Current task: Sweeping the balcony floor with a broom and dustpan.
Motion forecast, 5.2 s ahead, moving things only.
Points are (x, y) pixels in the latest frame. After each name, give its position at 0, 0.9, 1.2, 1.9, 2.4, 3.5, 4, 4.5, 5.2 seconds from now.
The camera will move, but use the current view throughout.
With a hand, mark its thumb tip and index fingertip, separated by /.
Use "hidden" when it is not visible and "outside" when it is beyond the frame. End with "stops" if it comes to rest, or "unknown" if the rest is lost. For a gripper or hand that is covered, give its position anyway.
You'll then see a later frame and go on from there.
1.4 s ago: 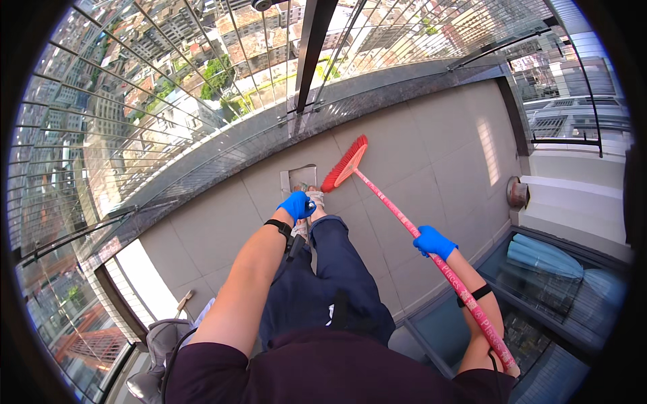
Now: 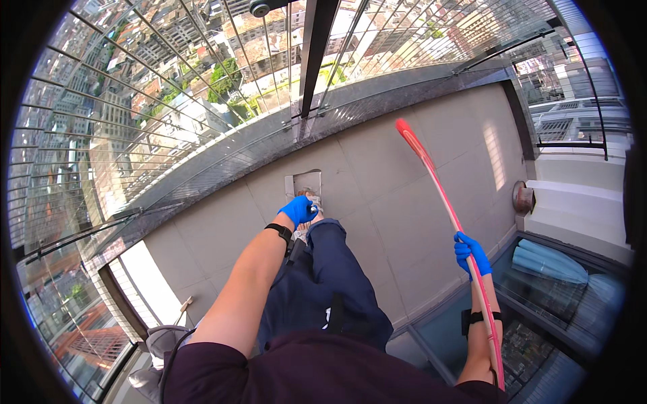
red broom with pink handle: (449, 209) (377, 249) (396, 252) (415, 316) (411, 327) (430, 364) (402, 400) outside outside
long-handled metal dustpan: (304, 186) (314, 192) (310, 191) (308, 204) (368, 196) (465, 281) (429, 348) (420, 375) hidden
left hand: (313, 206)/(307, 208) (284, 202)/(283, 205) (275, 210)/(276, 214) (269, 219)/(272, 223) (345, 196)/(339, 194) (472, 261)/(470, 261) (447, 332)/(449, 327) (419, 374)/(421, 373) (411, 392)/(409, 392)
right hand: (460, 233)/(461, 236) (413, 312)/(407, 309) (426, 307)/(422, 306) (413, 340)/(414, 344) (416, 331)/(414, 332) (423, 372)/(422, 371) outside outside outside

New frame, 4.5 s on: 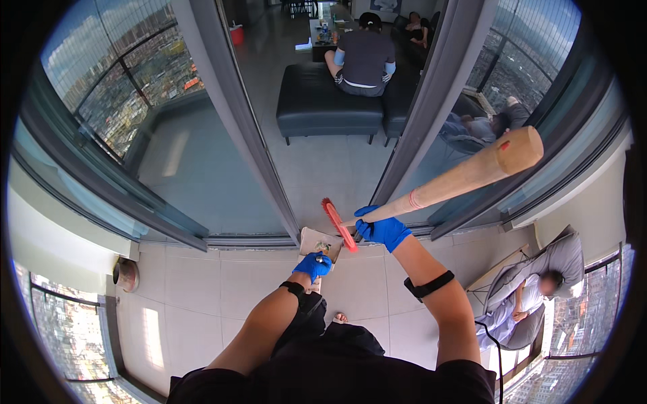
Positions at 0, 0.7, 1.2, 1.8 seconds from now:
red broom with pink handle: (370, 217) (321, 167) (323, 156) (305, 141)
long-handled metal dustpan: (320, 245) hidden hidden (323, 176)
left hand: (322, 249)/(320, 251) (341, 198)/(342, 189) (331, 158)/(335, 160) (309, 155)/(317, 150)
right hand: (364, 213)/(357, 211) (329, 166)/(326, 171) (338, 143)/(333, 146) (387, 193)/(391, 192)

